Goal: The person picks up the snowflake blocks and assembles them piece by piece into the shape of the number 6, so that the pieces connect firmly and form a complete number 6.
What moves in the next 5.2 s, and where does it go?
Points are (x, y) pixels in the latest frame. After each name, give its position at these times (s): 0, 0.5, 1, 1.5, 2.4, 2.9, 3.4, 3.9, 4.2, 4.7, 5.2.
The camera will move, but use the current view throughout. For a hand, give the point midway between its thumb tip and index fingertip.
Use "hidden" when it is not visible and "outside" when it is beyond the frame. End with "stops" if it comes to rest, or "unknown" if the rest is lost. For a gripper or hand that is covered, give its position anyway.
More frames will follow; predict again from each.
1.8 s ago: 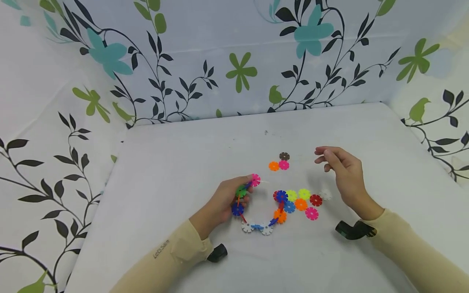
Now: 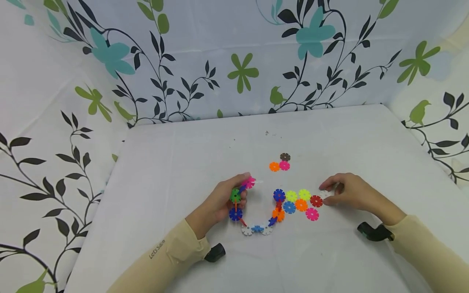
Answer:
white snowflake block: (257, 182) (257, 182) (263, 184) (270, 186) (269, 184) (269, 183) (264, 185) (260, 185) (256, 184) (251, 182) (251, 182)
white snowflake block: (325, 195) (333, 199) (304, 192) (285, 185) (279, 183) (277, 180) (272, 182) (268, 182) (264, 180) (258, 177) (259, 178)
left hand: (246, 178) (248, 184) (254, 187) (261, 188) (259, 188) (259, 187) (257, 183) (255, 183) (250, 181) (245, 179) (246, 178)
right hand: (318, 196) (325, 200) (303, 191) (283, 185) (279, 185) (277, 182) (273, 183) (290, 164) (308, 154) (318, 167) (313, 196)

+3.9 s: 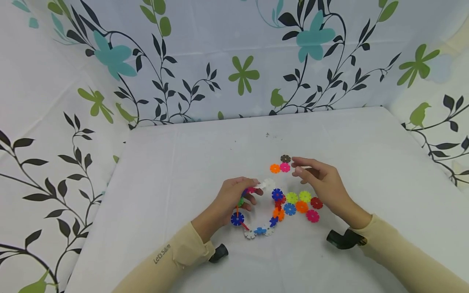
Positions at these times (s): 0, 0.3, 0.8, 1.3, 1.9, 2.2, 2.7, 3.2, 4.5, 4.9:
white snowflake block: (269, 183) (264, 181) (259, 178) (260, 179) (258, 180) (259, 182) stops
red snowflake block: (317, 203) (317, 203) (317, 203) (317, 203) (317, 203) (314, 200) (285, 189) (275, 188) (268, 187) (267, 188)
left hand: (255, 184) (250, 183) (246, 180) (246, 179) (248, 180) (250, 181) (251, 181) (250, 181) (254, 182) (256, 184)
right hand: (291, 165) (308, 155) (318, 168) (313, 197) (312, 204) (311, 199) (284, 190) (274, 190) (267, 193) (267, 194)

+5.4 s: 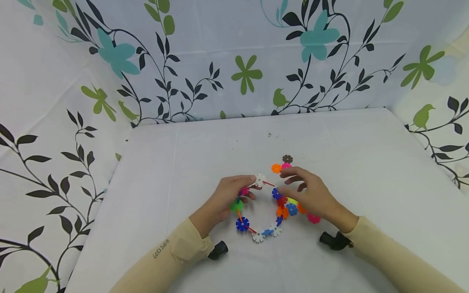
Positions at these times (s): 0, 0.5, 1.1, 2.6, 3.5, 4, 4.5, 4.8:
right hand: (275, 182) (277, 191) (274, 198) stops

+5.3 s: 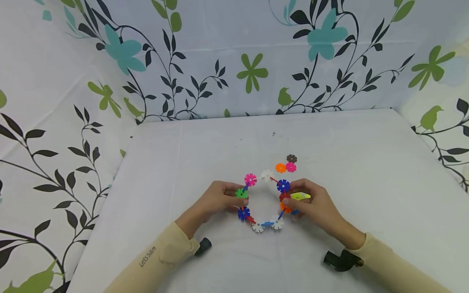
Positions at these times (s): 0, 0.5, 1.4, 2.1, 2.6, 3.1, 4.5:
multicolored snowflake block ring: (264, 202) (261, 198) (249, 206) (249, 206) (250, 206) (252, 207) (255, 207)
white snowflake block: (258, 177) (259, 173) (254, 183) (254, 184) (256, 183) (259, 185) (265, 186)
white snowflake block: (266, 176) (268, 173) (262, 186) (261, 187) (263, 187) (267, 188) (273, 191)
red snowflake block: (274, 180) (275, 179) (266, 193) (266, 193) (268, 194) (271, 196) (276, 199)
yellow snowflake block: hidden hidden (310, 197) (310, 197) (310, 197) (311, 196) (264, 169)
left hand: (243, 195) (241, 197) (229, 196) (232, 197) (231, 195) (233, 196) (236, 190)
right hand: (281, 194) (280, 195) (313, 169) (314, 176) (305, 195) (306, 197) (263, 167)

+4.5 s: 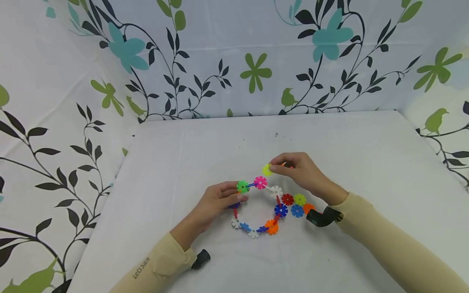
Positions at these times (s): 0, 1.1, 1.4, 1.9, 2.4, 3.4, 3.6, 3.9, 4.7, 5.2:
white snowflake block: (268, 187) (267, 188) (267, 189) (267, 190) (267, 191) (268, 191) (266, 189) (262, 188) (257, 185) (256, 185)
white snowflake block: (276, 192) (274, 194) (274, 194) (274, 196) (273, 195) (274, 196) (273, 194) (269, 192) (265, 188) (264, 188)
red snowflake block: (278, 200) (277, 200) (278, 200) (278, 201) (277, 200) (277, 201) (276, 201) (273, 200) (270, 195) (268, 195)
yellow snowflake block: (267, 170) (249, 177) (248, 177) (248, 178) (248, 180) (247, 182) (248, 183) (242, 185) (237, 185) (236, 184)
left hand: (239, 190) (239, 190) (238, 189) (238, 188) (238, 189) (239, 187) (239, 184) (237, 183) (232, 184) (233, 183)
right hand: (266, 168) (249, 174) (248, 175) (248, 176) (244, 177) (246, 180) (248, 172) (264, 157) (295, 156) (295, 188)

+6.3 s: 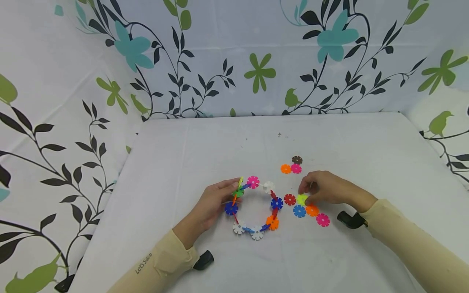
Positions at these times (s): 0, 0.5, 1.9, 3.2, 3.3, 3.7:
yellow snowflake block: (302, 199) (298, 185) (254, 166) (250, 171) stops
right hand: (298, 198) (294, 183) (254, 163) (249, 167) stops

